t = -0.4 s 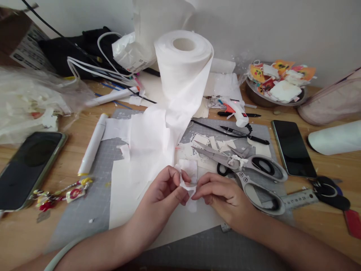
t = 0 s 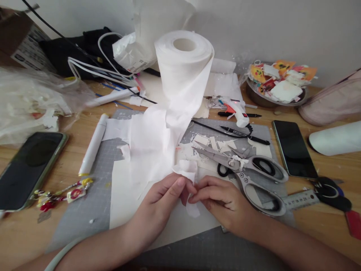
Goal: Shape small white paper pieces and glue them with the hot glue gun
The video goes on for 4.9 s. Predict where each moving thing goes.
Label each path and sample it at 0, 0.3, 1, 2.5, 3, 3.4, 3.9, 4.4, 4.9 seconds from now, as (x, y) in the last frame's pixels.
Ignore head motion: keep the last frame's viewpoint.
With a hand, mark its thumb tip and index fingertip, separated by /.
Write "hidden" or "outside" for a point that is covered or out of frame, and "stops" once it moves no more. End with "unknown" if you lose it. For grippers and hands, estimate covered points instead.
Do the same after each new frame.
thin white paper strip: (190, 188) (193, 186) (193, 197) (197, 197) (197, 197) (197, 199) (197, 197) (197, 199) (198, 195)
left hand: (184, 179)/(194, 198) (196, 191)/(195, 178) (193, 190)/(199, 184) (199, 204)/(199, 174) (199, 203)/(199, 174) (200, 203)/(200, 174) (197, 206)/(201, 175) (199, 206)/(201, 177) (198, 205)/(196, 194)
right hand: (202, 199)/(188, 206) (201, 199)/(190, 206) (201, 194)/(198, 192) (200, 202)/(197, 201) (202, 197)/(197, 191) (200, 200)/(195, 197) (207, 194)/(202, 189) (199, 201)/(196, 195) (202, 197)/(202, 194)

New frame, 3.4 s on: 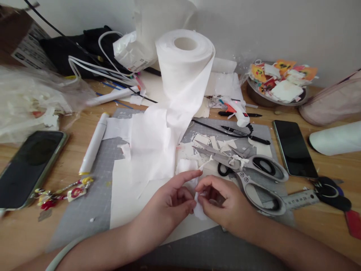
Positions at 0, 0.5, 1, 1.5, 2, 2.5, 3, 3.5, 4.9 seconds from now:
thin white paper strip: (197, 198) (197, 196) (197, 198) (198, 194) (198, 192) (197, 191) (205, 196) (206, 190) (202, 192)
left hand: (200, 202)/(200, 173) (197, 205)/(202, 175) (199, 204)/(201, 176) (198, 204)/(196, 193) (194, 205)/(196, 190) (193, 200)/(198, 178) (198, 212)/(205, 195) (196, 211)/(206, 196) (194, 209)/(215, 188)
right hand: (200, 199)/(195, 196) (207, 193)/(202, 188) (199, 200)/(196, 194) (202, 196)/(202, 193) (207, 186)/(206, 185) (209, 186)/(200, 189) (212, 187)/(201, 173) (208, 182)/(211, 188) (215, 170)/(205, 178)

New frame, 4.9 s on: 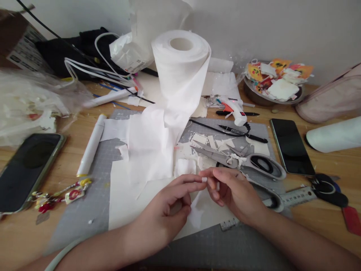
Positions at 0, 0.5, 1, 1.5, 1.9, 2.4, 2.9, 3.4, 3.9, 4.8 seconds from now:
thin white paper strip: (200, 191) (197, 186) (197, 186) (194, 185) (194, 189) (193, 193) (195, 190) stops
left hand: (192, 208)/(213, 187) (192, 202)/(204, 177) (191, 206)/(200, 175) (189, 202)/(197, 172) (193, 198)/(197, 172) (198, 203)/(198, 174) (199, 205)/(195, 172) (199, 208)/(200, 173) (195, 205)/(200, 176) (189, 206)/(200, 178)
right hand: (213, 169)/(203, 177) (206, 184)/(205, 176) (199, 191)/(203, 177) (201, 181)/(204, 174) (196, 191)/(199, 193) (193, 197)/(193, 192) (200, 194)/(201, 191) (198, 188)/(200, 183) (199, 190)/(208, 188) (201, 187)/(208, 185)

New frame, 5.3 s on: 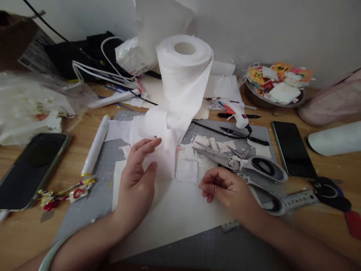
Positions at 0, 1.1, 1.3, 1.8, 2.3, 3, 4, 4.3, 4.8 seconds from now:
folded white paper square: (187, 170) (187, 183) (190, 185) (201, 202) (199, 199) (199, 193) (199, 196) (196, 201) (194, 197)
left hand: (155, 162)/(162, 142) (182, 185)/(191, 186) (189, 192)/(193, 181) (199, 211)/(193, 210) (192, 199)/(191, 205) (190, 193)/(194, 196) (190, 195)/(196, 194) (188, 192)/(196, 198) (191, 190)/(195, 186)
right hand: (201, 187)/(205, 186) (208, 183)/(210, 184) (212, 180)/(214, 178) (214, 199)/(213, 205) (208, 202)/(202, 195) (207, 197)/(201, 190) (208, 192)/(201, 189) (207, 194)/(200, 194) (203, 192)/(201, 192)

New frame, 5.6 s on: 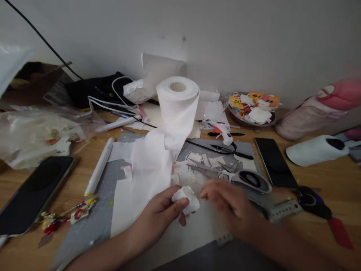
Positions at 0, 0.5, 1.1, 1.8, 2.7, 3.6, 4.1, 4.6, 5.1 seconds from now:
folded white paper square: (187, 199) (183, 197) (182, 191) (174, 188) (175, 190) (174, 188) (173, 187) stops
white and red hot glue gun: (224, 133) (226, 135) (250, 133) (226, 174) (223, 176) (224, 176) (223, 177) (223, 180) (223, 181)
left hand: (189, 197)/(189, 207) (188, 195)/(186, 200) (184, 190)/(181, 197) (175, 180)/(175, 191) (177, 184)/(176, 195) (175, 181)/(174, 189) (173, 180)/(172, 194) (173, 179)/(174, 188) (173, 178)/(177, 178)
right hand: (210, 191)/(207, 200) (222, 132)/(228, 143) (237, 156)/(239, 155) (222, 180)/(224, 178) (225, 180)/(224, 179) (226, 180)/(227, 183) (226, 181)/(225, 180) (224, 183)/(221, 179) (221, 184)/(220, 179)

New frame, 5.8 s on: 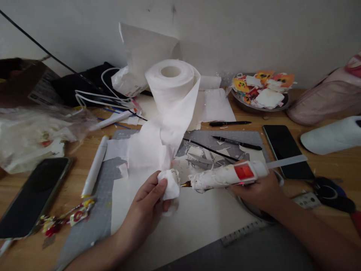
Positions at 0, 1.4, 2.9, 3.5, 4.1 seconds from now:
folded white paper square: (169, 184) (170, 187) (170, 192) (177, 196) (184, 198)
white and red hot glue gun: (230, 176) (227, 173) (227, 172) (240, 157) (248, 147)
left hand: (169, 178)/(176, 173) (171, 180)/(170, 194) (172, 184)/(171, 191) (181, 189)/(178, 200) (170, 204)/(189, 203)
right hand: (231, 178)/(231, 178) (234, 177)/(234, 184) (233, 177)/(236, 185) (228, 170)/(235, 173) (229, 161)/(249, 169)

